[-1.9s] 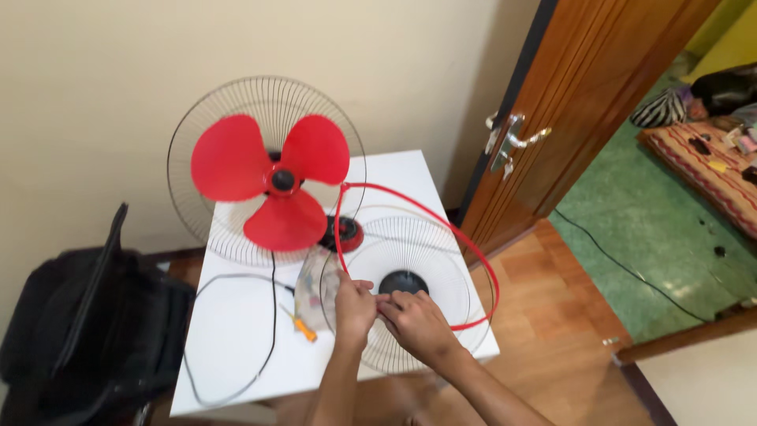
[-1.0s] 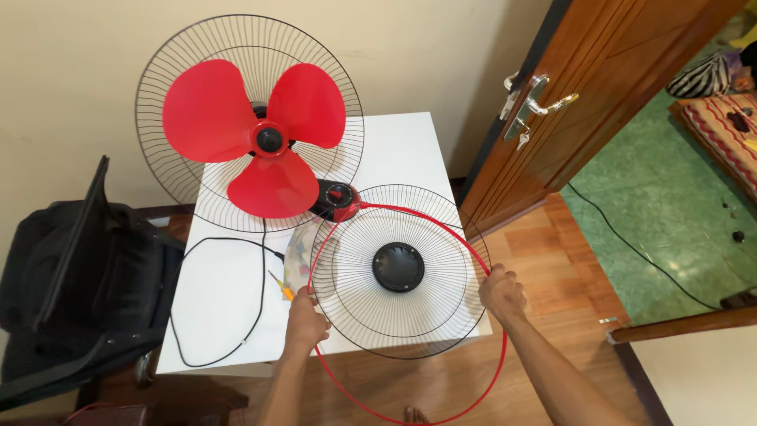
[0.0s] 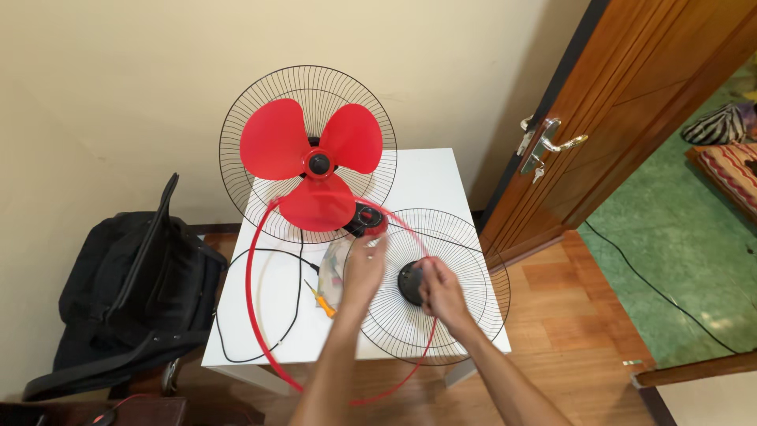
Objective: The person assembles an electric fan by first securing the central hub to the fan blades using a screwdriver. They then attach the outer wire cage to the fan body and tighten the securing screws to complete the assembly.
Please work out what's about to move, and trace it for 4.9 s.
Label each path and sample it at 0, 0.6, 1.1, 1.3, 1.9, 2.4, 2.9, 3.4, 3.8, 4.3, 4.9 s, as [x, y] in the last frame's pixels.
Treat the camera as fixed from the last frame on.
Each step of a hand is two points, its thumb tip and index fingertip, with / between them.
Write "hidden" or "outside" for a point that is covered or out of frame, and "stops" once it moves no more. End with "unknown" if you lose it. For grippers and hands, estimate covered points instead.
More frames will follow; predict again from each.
red plastic rim ring: [342, 298] [332, 290] [358, 272] [370, 273] [330, 301] [296, 310] [331, 299] [363, 306] [357, 287] [337, 285] [339, 290]
front wire fan grille with black hub: [420, 284] [423, 278] [475, 211] [474, 220] [447, 238] [436, 245] [450, 238] [455, 223] [458, 231] [450, 229] [451, 222]
left hand: [383, 239]/[371, 237] [395, 241]/[395, 233] [411, 226]/[413, 219] [417, 223]/[422, 214] [381, 231]/[380, 231] [357, 253]/[358, 249] [387, 222]/[387, 219] [448, 274]/[430, 250] [407, 225]/[397, 217] [379, 221]/[374, 209] [405, 219]/[395, 208]
right hand: [426, 263]/[415, 272] [486, 308]/[493, 309] [502, 244]/[509, 229] [473, 255]/[475, 237] [417, 301]/[426, 269] [402, 317]/[398, 285] [421, 269]/[434, 239] [435, 191]/[462, 193] [420, 301]/[451, 255] [408, 307]/[418, 257] [413, 257]/[432, 223]

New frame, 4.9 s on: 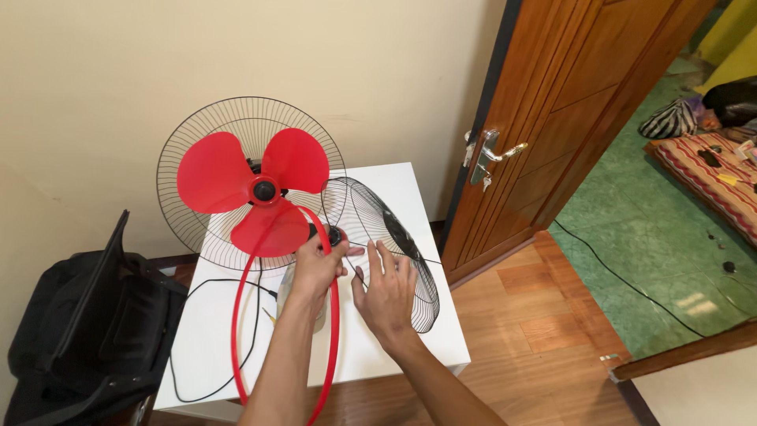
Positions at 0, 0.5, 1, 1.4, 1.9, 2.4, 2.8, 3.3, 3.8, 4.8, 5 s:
red plastic rim ring: [285, 322] [304, 306] [311, 316] [324, 320] [351, 328] [356, 335] [344, 339] [382, 334] [398, 309] [395, 317] [393, 315]
front wire fan grille with black hub: [396, 240] [420, 240] [395, 294] [394, 302] [389, 296] stops
left hand: [348, 243]/[340, 232] [334, 220]/[343, 222] [356, 247]/[354, 240] [382, 265]/[362, 250] [417, 287]/[383, 261] [389, 302]/[380, 289] [260, 344]/[246, 341] [296, 337]/[288, 324] [314, 313]/[303, 298] [312, 318]/[309, 305] [312, 313]/[310, 300]
right hand: [358, 280]/[373, 245] [474, 244]/[473, 222] [459, 273]/[457, 267] [461, 276]/[465, 270] [402, 263]/[399, 258] [414, 265]/[409, 271] [421, 272]/[417, 280] [447, 262]/[444, 272] [452, 245]/[454, 246] [455, 260]/[452, 256] [456, 263]/[455, 259]

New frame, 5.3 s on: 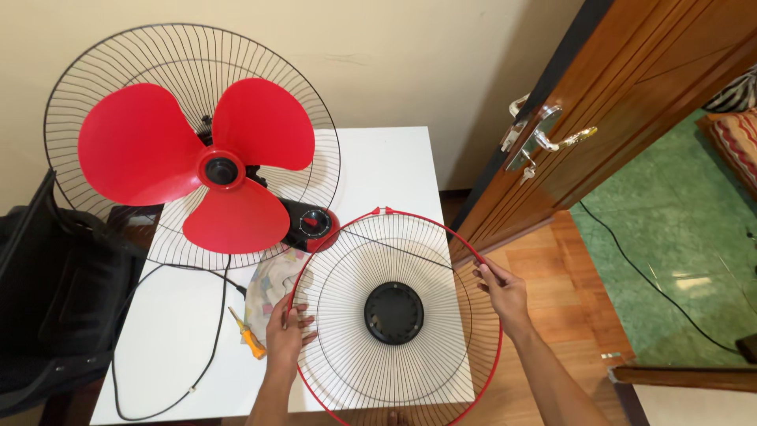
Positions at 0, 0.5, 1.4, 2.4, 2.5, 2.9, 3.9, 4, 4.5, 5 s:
red plastic rim ring: [395, 322] [393, 319] [394, 309] [395, 312] [395, 311] [396, 310] [407, 319] [409, 321] [412, 314] [416, 315]
front wire fan grille with black hub: [393, 314] [393, 311] [396, 305] [397, 303] [397, 301] [398, 299] [403, 310] stops
left hand: [294, 311]/[295, 295] [293, 312]/[294, 296] [299, 308]/[299, 294] [307, 315]/[305, 298] [307, 314]/[305, 298] [307, 313]/[306, 301] [313, 316]/[311, 293] [316, 316]/[313, 293] [322, 321]/[315, 294] [321, 322]/[320, 301]
right hand: [483, 268]/[479, 259] [482, 276]/[482, 264] [497, 316]/[507, 311] [495, 290]/[494, 289] [493, 284]/[493, 286] [481, 277]/[491, 276] [449, 228]/[459, 237] [445, 217]/[451, 237] [428, 211]/[441, 224] [393, 210]/[412, 223]

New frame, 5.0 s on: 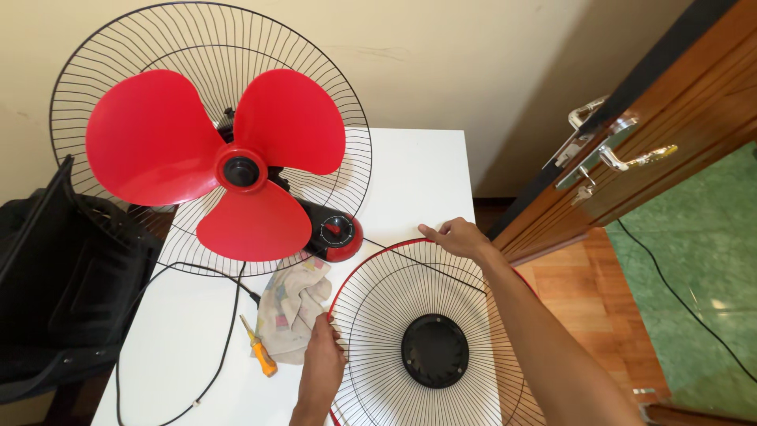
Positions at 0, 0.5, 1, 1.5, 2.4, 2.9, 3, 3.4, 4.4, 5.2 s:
red plastic rim ring: [440, 353] [438, 350] [439, 346] [438, 342] [437, 344] [435, 346] [433, 347] [432, 350] [427, 338] [431, 352]
front wire fan grille with black hub: [434, 350] [435, 350] [437, 350] [436, 348] [434, 349] [433, 346] [431, 345] [431, 347] [428, 333] [431, 352]
left hand: [333, 351]/[333, 328] [350, 288]/[348, 279] [369, 262]/[371, 265] [370, 262]/[369, 264] [363, 267]/[361, 272] [347, 286]/[345, 293] [346, 287]/[344, 293] [345, 285]/[347, 285] [337, 364]/[334, 361] [340, 396]/[328, 378]
right hand: [420, 230]/[439, 243] [417, 236]/[432, 241] [411, 242]/[426, 244] [410, 244]/[424, 245] [448, 245]/[450, 240] [491, 265]/[493, 264] [489, 265]/[496, 263] [473, 250]/[477, 242] [545, 358]/[546, 352] [508, 425]/[538, 394]

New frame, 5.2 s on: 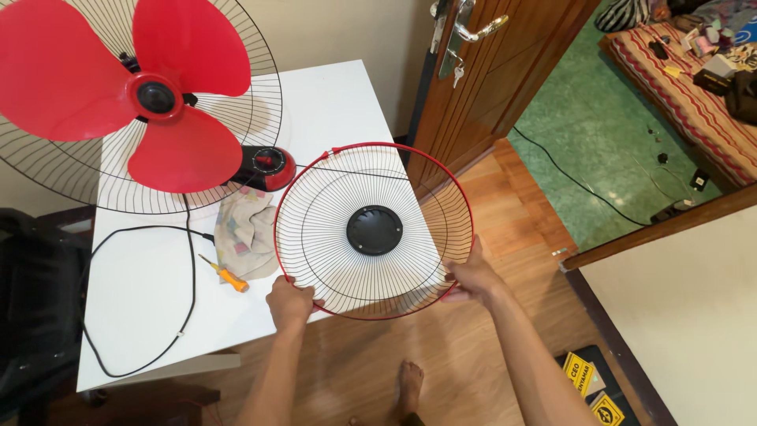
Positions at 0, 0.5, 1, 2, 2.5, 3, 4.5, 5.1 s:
orange-handled screwdriver: [226, 276] [226, 276] [226, 276] [226, 276] [226, 276] [240, 274] [344, 146] [389, 153]
left hand: [310, 288]/[297, 281] [327, 299]/[301, 292] [316, 292]/[298, 287] [313, 291]/[312, 300] [298, 285]/[301, 293] [268, 284]/[256, 294] [311, 202]/[293, 182] [333, 169]/[334, 167]
right hand: [443, 261]/[461, 236] [417, 280]/[419, 286] [386, 301]/[397, 289] [409, 283]/[413, 283] [425, 285]/[455, 265] [338, 296]/[342, 283] [346, 159]/[350, 138] [395, 175]/[399, 166]

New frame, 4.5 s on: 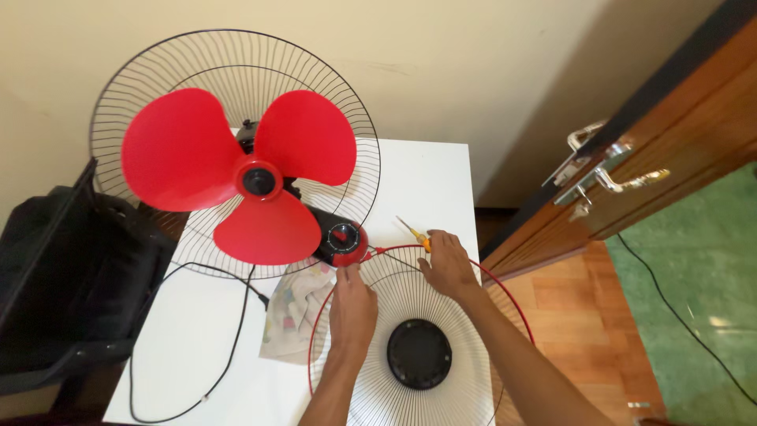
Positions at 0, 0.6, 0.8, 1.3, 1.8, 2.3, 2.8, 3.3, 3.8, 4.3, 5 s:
red plastic rim ring: [422, 353] [414, 342] [413, 342] [421, 359] [394, 387] [402, 393] [423, 377] [431, 355] [438, 352] [437, 344] [432, 338]
front wire fan grille with black hub: [419, 353] [413, 347] [415, 347] [424, 365] [391, 409] outside [395, 403] [405, 381] [410, 380] [409, 374] [410, 371]
orange-handled screwdriver: [420, 238] [466, 247] [484, 257] [531, 293] [501, 392] [475, 368] [471, 339] [467, 316] [482, 322] [487, 307] [464, 271]
left hand: [366, 293]/[355, 266] [400, 248]/[401, 245] [421, 251]/[425, 248] [466, 257]/[471, 248] [472, 324]/[454, 239] [337, 342]/[410, 319] [373, 307]/[389, 294] [394, 272]/[407, 264] [393, 275]/[403, 261] [396, 268]/[404, 252] [402, 259]/[406, 245]
right hand: [418, 254]/[429, 234] [464, 278]/[471, 268] [481, 288]/[484, 279] [504, 330]/[511, 306] [434, 403]/[469, 368] [480, 380]/[473, 334] [484, 352]/[474, 309] [478, 332]/[470, 293] [479, 329]/[491, 307] [480, 323]/[487, 290] [473, 258]/[479, 267]

